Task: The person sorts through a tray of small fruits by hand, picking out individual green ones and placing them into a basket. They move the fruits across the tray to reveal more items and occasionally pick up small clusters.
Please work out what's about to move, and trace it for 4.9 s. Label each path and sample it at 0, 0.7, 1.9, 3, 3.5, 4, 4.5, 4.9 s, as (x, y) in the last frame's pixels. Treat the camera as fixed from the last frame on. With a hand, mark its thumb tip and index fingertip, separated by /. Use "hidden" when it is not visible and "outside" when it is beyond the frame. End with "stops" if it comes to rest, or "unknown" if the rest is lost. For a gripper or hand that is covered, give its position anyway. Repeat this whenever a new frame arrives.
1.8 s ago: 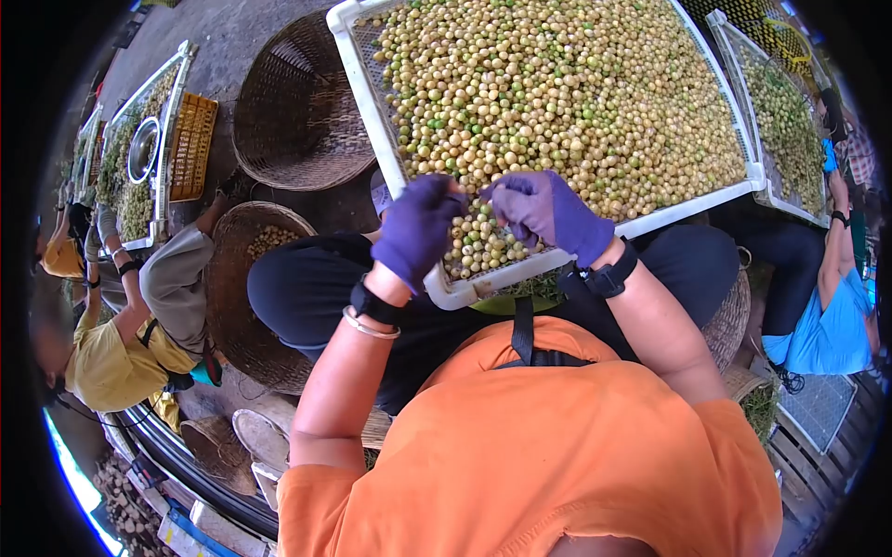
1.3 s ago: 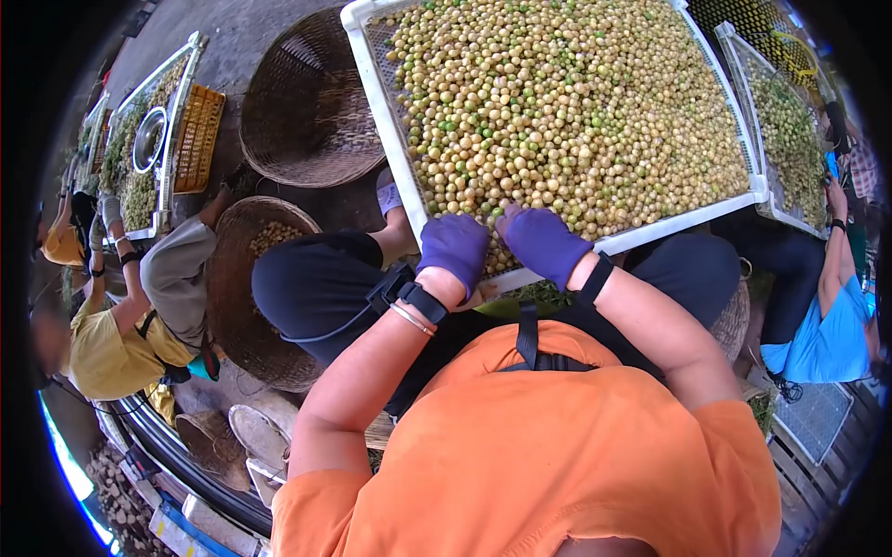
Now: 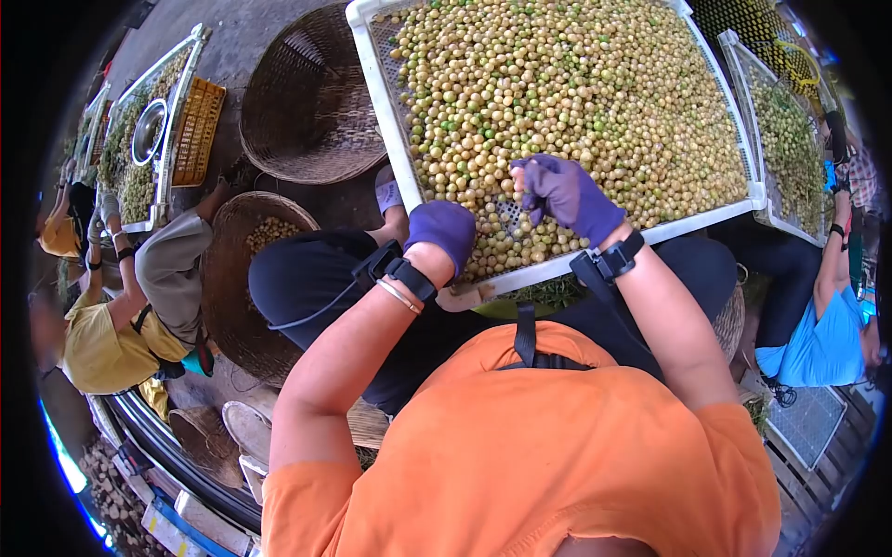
left hand: (459, 232)/(452, 230) (470, 218)/(467, 215) (479, 214)/(471, 214) (439, 211)/(437, 208) (438, 179)/(442, 180) (446, 226)/(441, 223) (445, 201)/(437, 196) (440, 219)/(437, 214)
right hand: (515, 181)/(509, 181) (519, 167)/(509, 173) (531, 153)/(518, 157) (467, 180)/(464, 178) (508, 153)/(499, 158) (508, 175)/(505, 177) (506, 161)/(505, 164) (493, 190)/(498, 190)

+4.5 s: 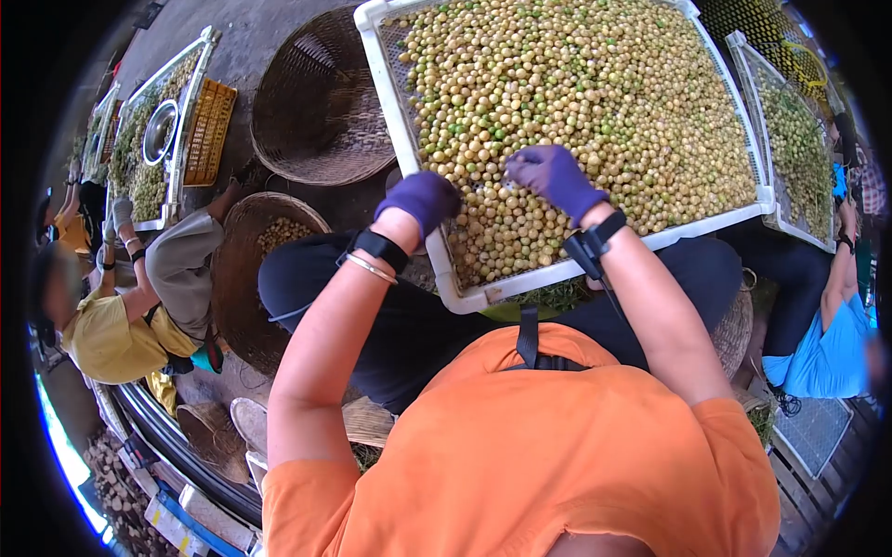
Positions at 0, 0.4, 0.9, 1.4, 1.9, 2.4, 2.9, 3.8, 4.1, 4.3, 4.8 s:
left hand: (452, 204)/(444, 199) (447, 222)/(445, 217) (463, 235)/(462, 233) (459, 193)/(455, 198) (451, 223)/(447, 223) (472, 166)/(477, 174) (474, 174)/(467, 170) (507, 188)/(500, 189) (496, 133)/(504, 142) (502, 129)/(510, 139) (499, 159)/(494, 161)
right hand: (513, 164)/(511, 167) (500, 193)/(505, 193) (511, 177)/(513, 179) (512, 190)/(510, 193) (507, 186)/(513, 190) (534, 146)/(533, 144) (524, 158)/(526, 161) (535, 217)/(536, 205) (565, 156)/(557, 158) (550, 165)/(549, 164) (561, 154)/(553, 155)

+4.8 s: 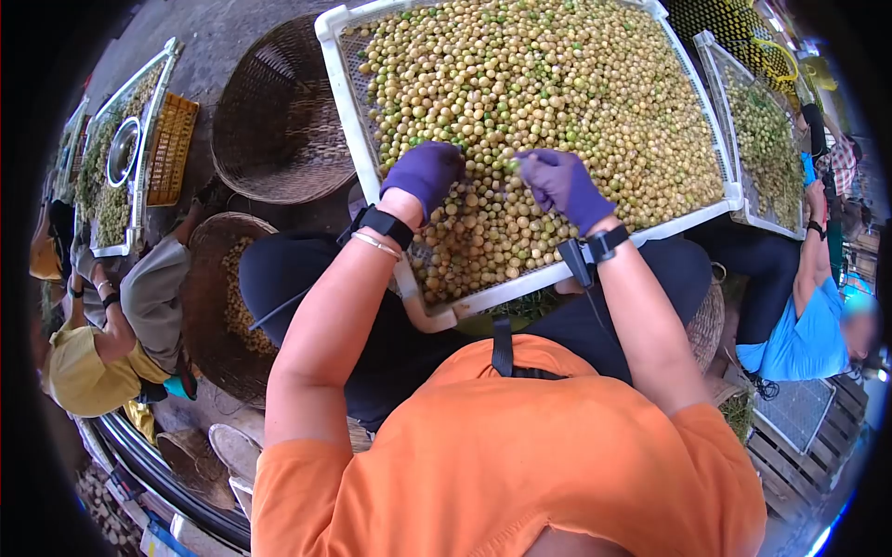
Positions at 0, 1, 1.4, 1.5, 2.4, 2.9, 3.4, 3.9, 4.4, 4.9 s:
handful of green fruits: hidden (511, 195) (546, 212) (553, 225) hidden hidden hidden hidden hidden hidden
left hand: (462, 172)/(457, 175) (500, 166)/(507, 169) (531, 191)/(557, 186) (510, 163)/(547, 163) (454, 210)/(449, 208) (464, 169)/(452, 169) (467, 176)/(453, 173) (457, 168)/(447, 164) (357, 163)/(347, 160) (331, 202)/(330, 189)
right hand: (526, 165)/(518, 166) (527, 172)/(508, 174) (550, 181)/(530, 185) (568, 185)/(549, 191) (765, 261)/(761, 240) (474, 163)/(468, 157) (598, 156)/(589, 135) unknown

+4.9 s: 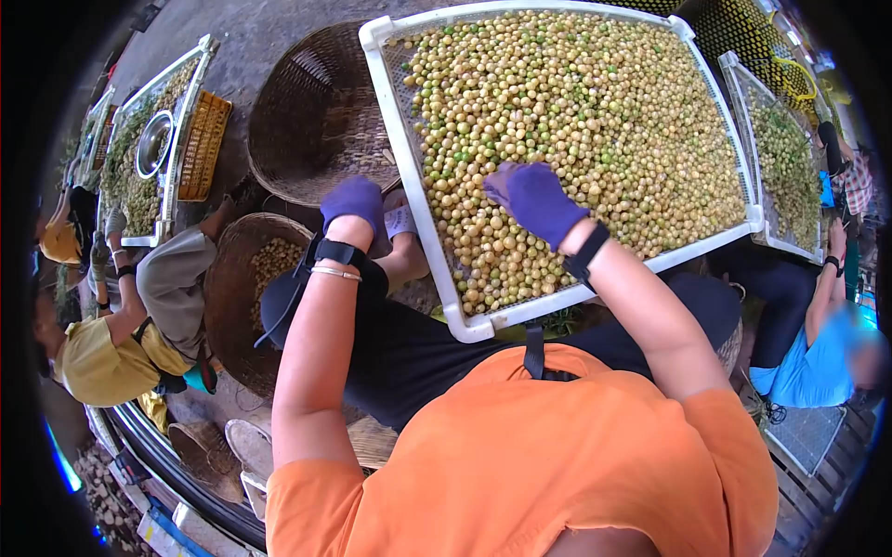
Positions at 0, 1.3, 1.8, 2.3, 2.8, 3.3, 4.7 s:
left hand: (375, 209)/(373, 197) (457, 158)/(445, 161) (452, 157)/(445, 154) (454, 169)/(450, 168) (464, 166)/(463, 165) (465, 159)/(458, 159) (448, 125)/(449, 131)
right hand: (498, 195)/(500, 195) (506, 170)/(508, 165) (492, 173)/(485, 169) (511, 153)/(504, 152) (504, 184)/(503, 180) (501, 192)/(498, 192) (531, 157)/(515, 155)

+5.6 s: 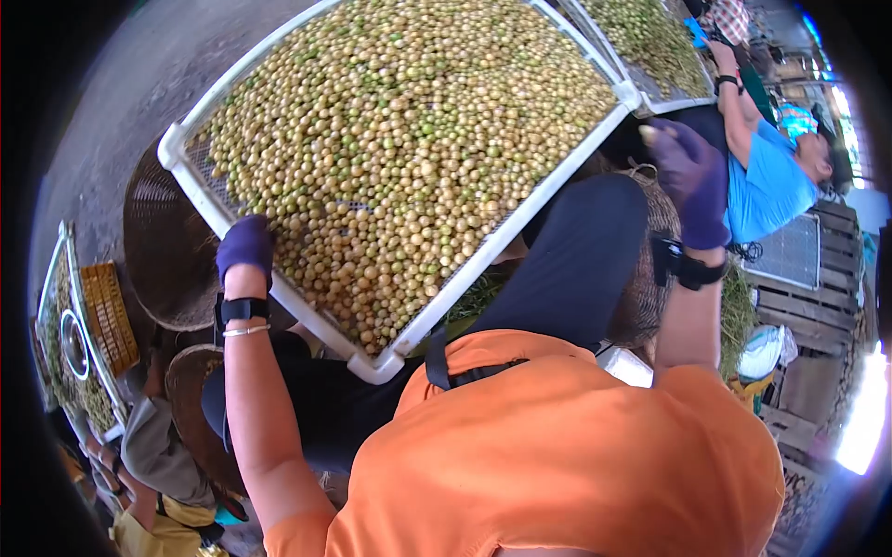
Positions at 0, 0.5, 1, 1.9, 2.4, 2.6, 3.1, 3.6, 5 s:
small bunch of green fruits: hidden hidden (261, 229) hidden hidden (271, 202) hidden hidden hidden
left hand: (265, 235)/(263, 234) (270, 226)/(261, 225) (250, 207)/(260, 200) (307, 199)/(303, 202) (283, 182)/(293, 192) (262, 174)/(274, 179) (315, 196)/(307, 201) (312, 192)/(304, 197) (312, 171)/(318, 165)
right hand: (654, 133)/(649, 131) (676, 319)/(676, 325) (679, 318)/(676, 330) (328, 167)/(322, 156) (344, 144)/(344, 138) (330, 177)/(329, 171) (333, 169)/(330, 163) (338, 191)/(340, 190) (349, 157)/(349, 157)

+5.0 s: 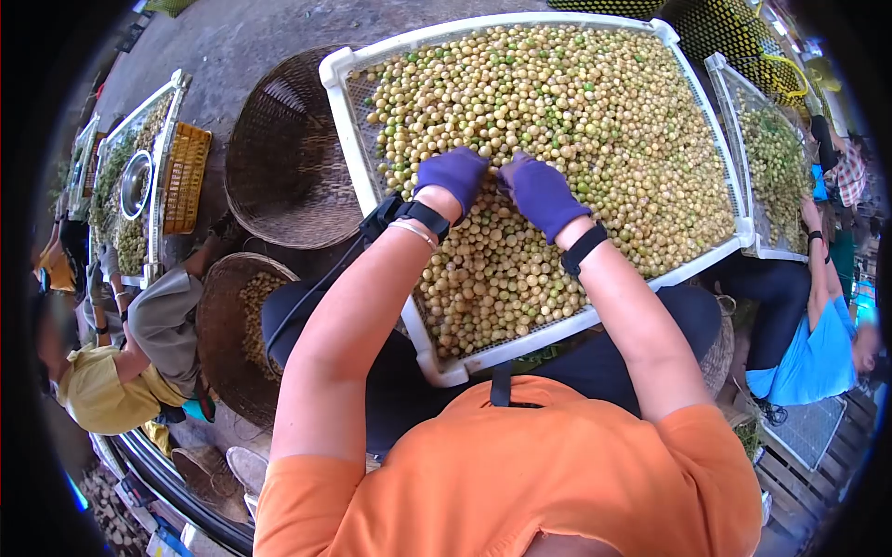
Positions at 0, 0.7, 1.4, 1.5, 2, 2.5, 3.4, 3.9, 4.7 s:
left hand: (472, 172)/(476, 168) (472, 160)/(467, 166) (480, 182)/(468, 182) (484, 177)/(478, 182) (503, 224)/(499, 244) (467, 191)/(462, 191) (458, 205)/(448, 204) (448, 201)/(444, 189) (471, 200)/(466, 190)
right hand: (510, 178)/(509, 178) (503, 168)/(503, 173) (549, 154)/(530, 159) (549, 159)/(528, 163) (506, 212)/(494, 213) (515, 171)/(517, 172) (498, 184)/(507, 181) (750, 341)/(736, 344) (743, 324)/(737, 316)

